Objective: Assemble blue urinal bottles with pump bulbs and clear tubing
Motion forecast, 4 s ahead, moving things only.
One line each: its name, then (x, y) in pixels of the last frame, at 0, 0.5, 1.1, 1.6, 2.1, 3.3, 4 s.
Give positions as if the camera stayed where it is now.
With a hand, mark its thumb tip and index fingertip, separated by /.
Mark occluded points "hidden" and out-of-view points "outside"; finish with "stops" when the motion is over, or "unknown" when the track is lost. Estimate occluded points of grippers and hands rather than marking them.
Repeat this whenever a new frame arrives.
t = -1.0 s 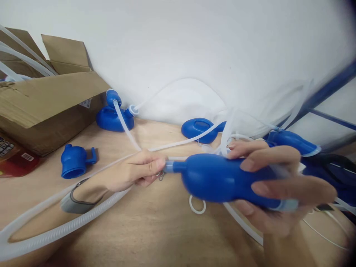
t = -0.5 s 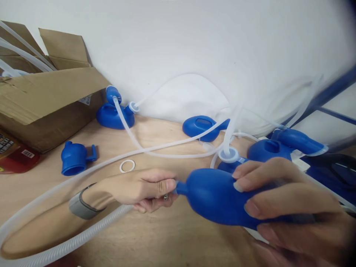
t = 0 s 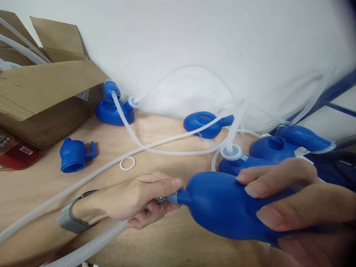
blue bulb-shaped funnel with hook: (236, 206) (246, 193) (234, 184) (237, 188) (240, 188) (268, 153) (244, 148)
clear corrugated tube: (6, 234) outside outside outside outside outside (36, 184)
left hand: (190, 174)/(163, 205) (186, 174)/(175, 201) (190, 186)/(193, 167) (185, 178)/(174, 210) (193, 189)/(167, 204) (165, 153)/(177, 137) (191, 135)/(196, 142)
right hand: (259, 237)/(272, 251) (285, 187)/(284, 202) (255, 177)/(261, 189) (269, 181)/(268, 195) (269, 182)/(270, 192) (320, 140)/(319, 145) (294, 137)/(280, 140)

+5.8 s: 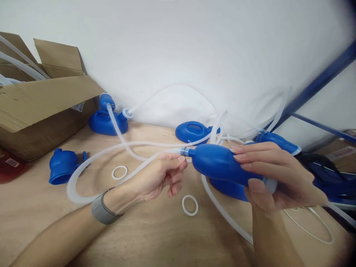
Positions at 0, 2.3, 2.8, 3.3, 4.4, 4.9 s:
blue bulb-shaped funnel with hook: hidden (263, 152) (265, 150) (264, 140) (313, 129) (172, 123)
clear corrugated tube: (72, 194) (99, 135) (114, 215) (170, 257) (272, 254) (119, 237)
blue urinal bottle with white cap: (229, 188) (229, 188) (229, 188) (229, 188) (272, 166) (160, 160)
blue bulb-shaped funnel with hook: (63, 165) (63, 165) (63, 165) (63, 165) (63, 165) (56, 176)

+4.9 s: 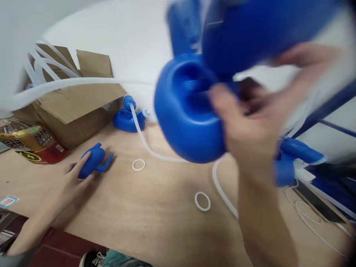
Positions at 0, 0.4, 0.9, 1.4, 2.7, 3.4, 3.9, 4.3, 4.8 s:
blue bulb-shaped funnel with hook: (191, 122) (112, 116) (111, 121) (119, 124) stops
clear corrugated tube: (148, 210) outside (14, 188) (149, 92) stops
blue urinal bottle with white cap: (181, 155) (116, 147) (114, 147) (121, 144) (131, 148) stops
blue bulb-shaped funnel with hook: (92, 161) (58, 193) (90, 187) (104, 175) (210, 168) (212, 172) stops
white plastic ring: (139, 165) (139, 165) (139, 165) (139, 165) hidden (202, 166) stops
left hand: (96, 169)/(92, 146) (57, 211)/(42, 184) (89, 201)/(79, 176) (110, 188)/(95, 169) unknown

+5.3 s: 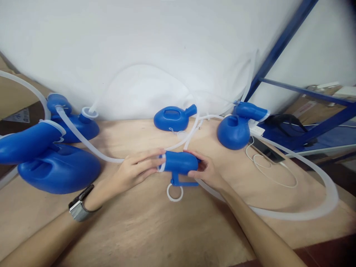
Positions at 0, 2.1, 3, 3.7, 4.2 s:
blue bulb-shaped funnel with hook: (181, 162) (203, 139) (182, 154) (186, 160) (190, 163)
white plastic ring: (163, 162) (194, 125) (165, 146) (168, 151) (172, 154)
translucent lid with tether: (180, 136) (183, 134) (162, 147) (166, 152) (169, 154)
left hand: (157, 168)/(165, 160) (188, 138)/(187, 133) (164, 137)/(166, 135) (170, 166)/(175, 140) (173, 170)/(179, 143)
right hand: (185, 174)/(182, 151) (212, 137)/(204, 140) (183, 166)/(192, 147) (185, 172)/(195, 149) (188, 175)/(192, 151)

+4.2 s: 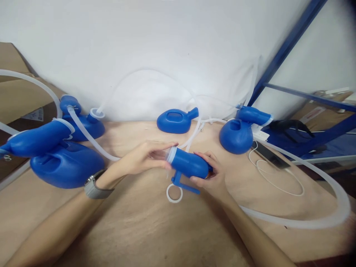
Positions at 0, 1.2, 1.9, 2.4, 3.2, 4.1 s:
blue bulb-shaped funnel with hook: (190, 164) (177, 178) (187, 157) (188, 151) (184, 159) (184, 157)
white plastic ring: (172, 155) (156, 170) (174, 145) (177, 142) hidden hidden
translucent lid with tether: (170, 154) (153, 170) (171, 145) (174, 140) (165, 156) hidden
left hand: (173, 169)/(179, 144) (170, 138)/(180, 152) (177, 151)/(176, 135) (177, 159)/(179, 132) (177, 160)/(173, 164) (181, 165)/(182, 167)
right hand: (187, 176)/(192, 152) (181, 188)/(178, 177) (183, 169)/(192, 148) (189, 161)/(194, 145) (196, 153)/(190, 147) (186, 169)/(183, 161)

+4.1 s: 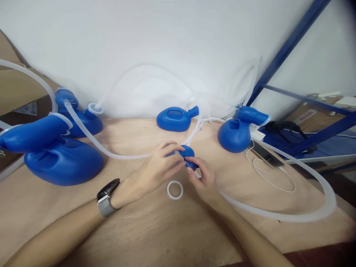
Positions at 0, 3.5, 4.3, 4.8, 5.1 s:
blue bulb-shaped funnel with hook: (186, 155) (162, 159) (139, 125) (130, 130) (125, 131)
white plastic ring: (175, 190) (175, 190) (171, 191) (182, 122) (182, 122)
left hand: (183, 162)/(184, 165) (137, 205)/(158, 169) (134, 130)/(134, 123) (131, 138)/(129, 127) (122, 139)/(125, 126)
right hand: (187, 167)/(184, 159) (165, 194)/(158, 179) (168, 208)/(164, 183) (182, 122)/(180, 127) (179, 105)/(178, 111)

